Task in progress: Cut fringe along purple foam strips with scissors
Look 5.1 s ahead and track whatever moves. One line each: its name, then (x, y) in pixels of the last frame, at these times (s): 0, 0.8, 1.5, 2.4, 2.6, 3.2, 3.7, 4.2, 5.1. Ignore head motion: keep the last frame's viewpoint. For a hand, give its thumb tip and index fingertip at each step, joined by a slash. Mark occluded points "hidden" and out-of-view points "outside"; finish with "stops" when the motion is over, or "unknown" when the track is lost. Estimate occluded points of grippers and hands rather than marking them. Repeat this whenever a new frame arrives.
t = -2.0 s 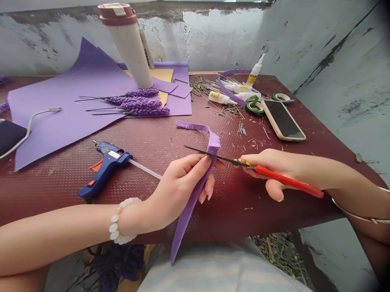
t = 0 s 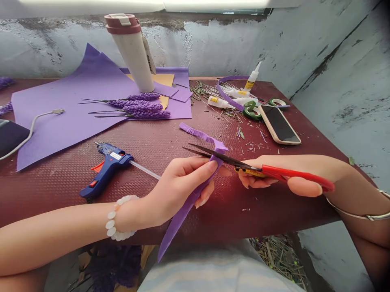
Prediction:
scissors with red and yellow handles: (257, 170) (252, 169) (247, 169) (248, 162) (246, 159) (241, 161) stops
fringed purple foam strip: (209, 172) (207, 169) (205, 167) (198, 168) (196, 166) (200, 167) stops
left hand: (234, 159)/(225, 187) (226, 153)/(209, 185) (228, 147)/(206, 174) (223, 149)/(206, 164) (218, 147)/(205, 158) (223, 150)/(210, 160) (224, 152)/(211, 165) (222, 150)/(210, 162) (219, 149)/(209, 161)

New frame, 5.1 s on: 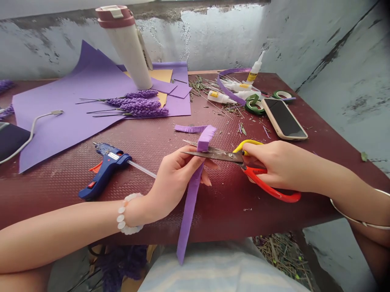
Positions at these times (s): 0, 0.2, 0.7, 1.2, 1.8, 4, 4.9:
scissors with red and yellow handles: (244, 161) (244, 161) (245, 161) (242, 158) (241, 158) hidden (256, 162)
fringed purple foam strip: (197, 168) (198, 168) (198, 167) (197, 167) (197, 167) (193, 156) (200, 163)
left hand: (218, 148)/(207, 161) (218, 149)/(206, 160) (222, 147)/(209, 157) (223, 147)/(207, 160) (224, 149)/(210, 162) (214, 159)/(205, 160) (249, 177)/(215, 183)

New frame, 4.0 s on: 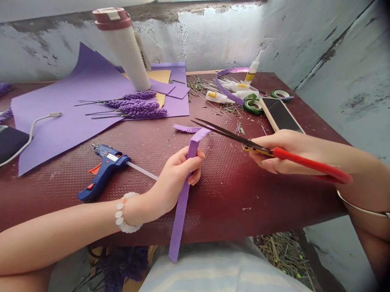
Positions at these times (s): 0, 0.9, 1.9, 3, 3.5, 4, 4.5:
scissors with red and yellow handles: hidden (254, 161) (249, 155) (260, 150) (259, 149) (245, 161) (247, 162)
fringed purple foam strip: (191, 156) (197, 163) (187, 156) (188, 154) (191, 162) (201, 172) (202, 174)
left hand: (211, 158)/(203, 160) (245, 175)/(212, 182) (225, 162)/(214, 160) (209, 163)/(202, 160) (209, 149)/(205, 162) (226, 152)/(216, 163) (225, 156)/(218, 166)

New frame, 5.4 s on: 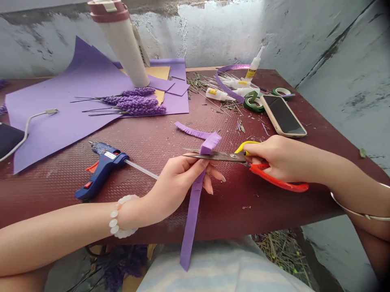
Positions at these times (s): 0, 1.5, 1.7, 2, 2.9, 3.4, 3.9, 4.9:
fringed purple foam strip: (200, 174) (198, 173) (198, 173) (199, 172) (196, 167) (197, 167) (197, 167) (199, 165)
left hand: (225, 154)/(217, 170) (222, 155)/(209, 181) (223, 155)/(208, 181) (221, 154)/(210, 183) (220, 152)/(206, 169) (219, 152)/(210, 175) (220, 153)/(209, 175) (221, 152)/(206, 179)
right hand: (249, 167)/(257, 164) (244, 197)/(263, 169) (244, 196)/(264, 169) (246, 197)/(262, 171) (239, 199)/(246, 163) (232, 200)/(246, 162) (226, 192)/(246, 162) (252, 190)/(263, 176)

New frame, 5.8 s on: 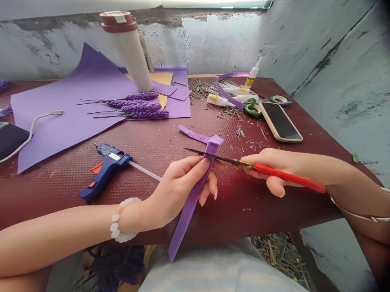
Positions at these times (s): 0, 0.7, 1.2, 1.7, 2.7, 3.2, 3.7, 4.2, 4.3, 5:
scissors with red and yellow handles: (252, 166) (250, 165) (247, 163) (241, 162) (240, 163) (241, 163) (250, 166) (250, 170) (251, 169) (248, 167)
fringed purple foam strip: (207, 165) (207, 165) (198, 154) (204, 153) (205, 154) (206, 153) stops
left hand: (227, 156)/(221, 174) (228, 154)/(219, 172) (216, 147)/(206, 165) (226, 152)/(206, 178) (220, 155)/(212, 183) (223, 155)/(212, 182) (228, 154)/(214, 174) (237, 154)/(222, 177) (235, 154)/(222, 175) (231, 153)/(220, 172)
right hand: (249, 188)/(264, 178) (245, 191)/(259, 180) (248, 201)/(243, 172) (232, 201)/(236, 165) (228, 195)/(245, 166) (231, 194)/(249, 166) (243, 192)/(257, 178) (251, 210)/(260, 181) (248, 207)/(261, 180) (244, 201)/(261, 178)

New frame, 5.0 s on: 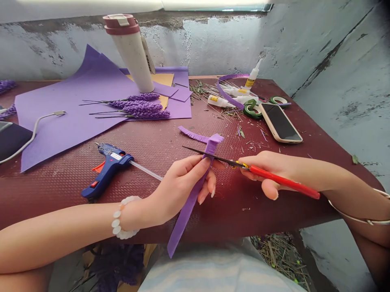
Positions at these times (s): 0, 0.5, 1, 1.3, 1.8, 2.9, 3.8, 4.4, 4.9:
scissors with red and yellow handles: (247, 167) (242, 160) (239, 160) (238, 161) (240, 162) (248, 165) (243, 161) stops
fringed purple foam strip: (209, 153) (200, 147) (206, 148) (205, 149) (207, 148) (210, 150) (201, 144) (207, 147) (207, 146)
left hand: (230, 153)/(220, 172) (221, 149)/(207, 163) (224, 153)/(212, 172) (223, 155)/(214, 178) (226, 154)/(214, 178) (231, 155)/(219, 169) (220, 149)/(204, 166) (223, 153)/(209, 178) (230, 153)/(209, 173)
right hand: (243, 200)/(260, 177) (233, 197)/(243, 165) (229, 197)/(236, 164) (225, 194)/(240, 166) (227, 182)/(247, 168) (243, 194)/(257, 179) (240, 199)/(244, 168) (229, 198)/(243, 166) (229, 180)/(249, 169)

